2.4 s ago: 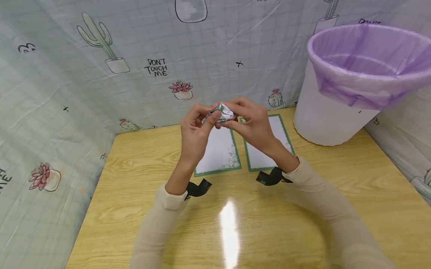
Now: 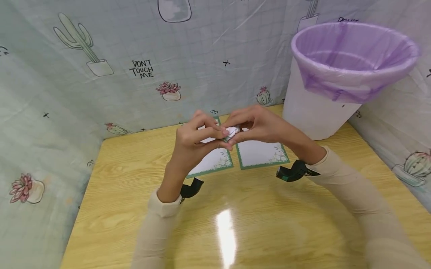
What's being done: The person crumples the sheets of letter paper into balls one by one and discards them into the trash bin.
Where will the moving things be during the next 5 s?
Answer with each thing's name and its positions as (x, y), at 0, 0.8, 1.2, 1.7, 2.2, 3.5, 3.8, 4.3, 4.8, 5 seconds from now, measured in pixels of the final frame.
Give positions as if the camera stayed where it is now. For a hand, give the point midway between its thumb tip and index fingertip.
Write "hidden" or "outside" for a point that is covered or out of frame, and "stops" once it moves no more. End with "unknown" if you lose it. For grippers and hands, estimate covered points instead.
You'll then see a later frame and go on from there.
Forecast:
crumpled white and green paper ball: (228, 134) (224, 117) (227, 125) (229, 136) (225, 125) (221, 134) (222, 122) (220, 116) (220, 112) (220, 117)
left hand: (228, 142) (216, 128) (219, 137) (237, 139) (233, 126) (222, 130) (215, 126) (222, 116) (219, 111) (221, 118)
right hand: (225, 138) (226, 116) (230, 127) (233, 135) (224, 121) (226, 136) (228, 128) (221, 121) (222, 114) (225, 119)

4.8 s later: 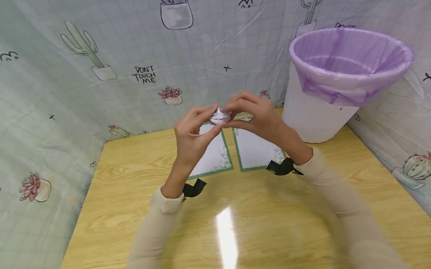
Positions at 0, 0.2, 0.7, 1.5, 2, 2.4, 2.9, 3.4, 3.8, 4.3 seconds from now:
crumpled white and green paper ball: (220, 117) (221, 122) (204, 121) (212, 132) (210, 118) (208, 110) (214, 111) (213, 109) (220, 112) (222, 106)
left hand: (220, 116) (222, 122) (199, 116) (204, 127) (213, 117) (209, 107) (213, 107) (217, 101) (218, 109) (222, 105)
right hand: (222, 118) (225, 123) (208, 124) (208, 132) (210, 121) (206, 115) (212, 114) (214, 111) (221, 112) (226, 108)

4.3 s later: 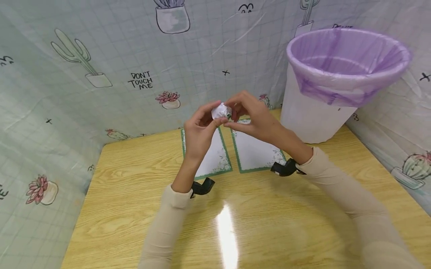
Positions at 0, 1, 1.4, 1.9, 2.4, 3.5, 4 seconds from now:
crumpled white and green paper ball: (222, 113) (228, 106) (235, 106) (251, 108) (252, 110) (288, 116) hidden
left hand: (221, 111) (230, 106) (238, 107) (251, 109) (255, 111) (293, 119) unknown
right hand: (226, 115) (347, 82) (394, 68) (400, 64) (404, 62) (405, 63) unknown

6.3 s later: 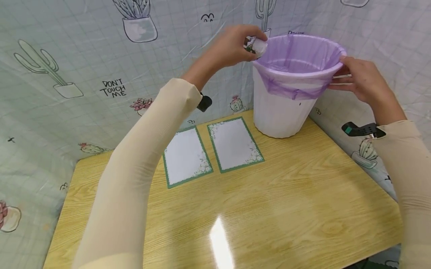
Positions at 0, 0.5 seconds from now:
crumpled white and green paper ball: (256, 46) (270, 40)
left hand: (262, 47) (274, 38)

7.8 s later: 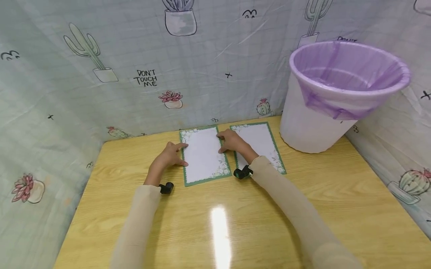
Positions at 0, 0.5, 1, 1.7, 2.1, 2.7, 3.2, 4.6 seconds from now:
green-bordered letter paper sheet: (204, 155) (204, 153) (206, 157) (205, 159) (206, 160) (204, 154) (200, 144) (212, 149)
left hand: (186, 154) (190, 153) (194, 153) (197, 160) (201, 159) (200, 144) (198, 135) (196, 155)
right hand: (216, 143) (213, 145) (208, 152) (204, 159) (205, 160) (200, 148) (194, 138) (208, 149)

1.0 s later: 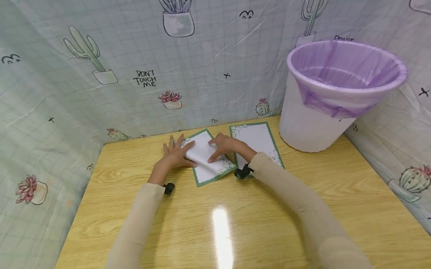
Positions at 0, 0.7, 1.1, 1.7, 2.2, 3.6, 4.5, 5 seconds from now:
green-bordered letter paper sheet: (205, 157) (204, 159) (205, 159) (202, 153) (197, 143) (209, 147) (206, 149) (196, 150)
left hand: (193, 153) (197, 160) (200, 159) (199, 144) (196, 134) (194, 153) (201, 141) (195, 141)
right hand: (207, 152) (204, 158) (204, 160) (199, 147) (193, 137) (206, 148) (205, 142) (202, 146)

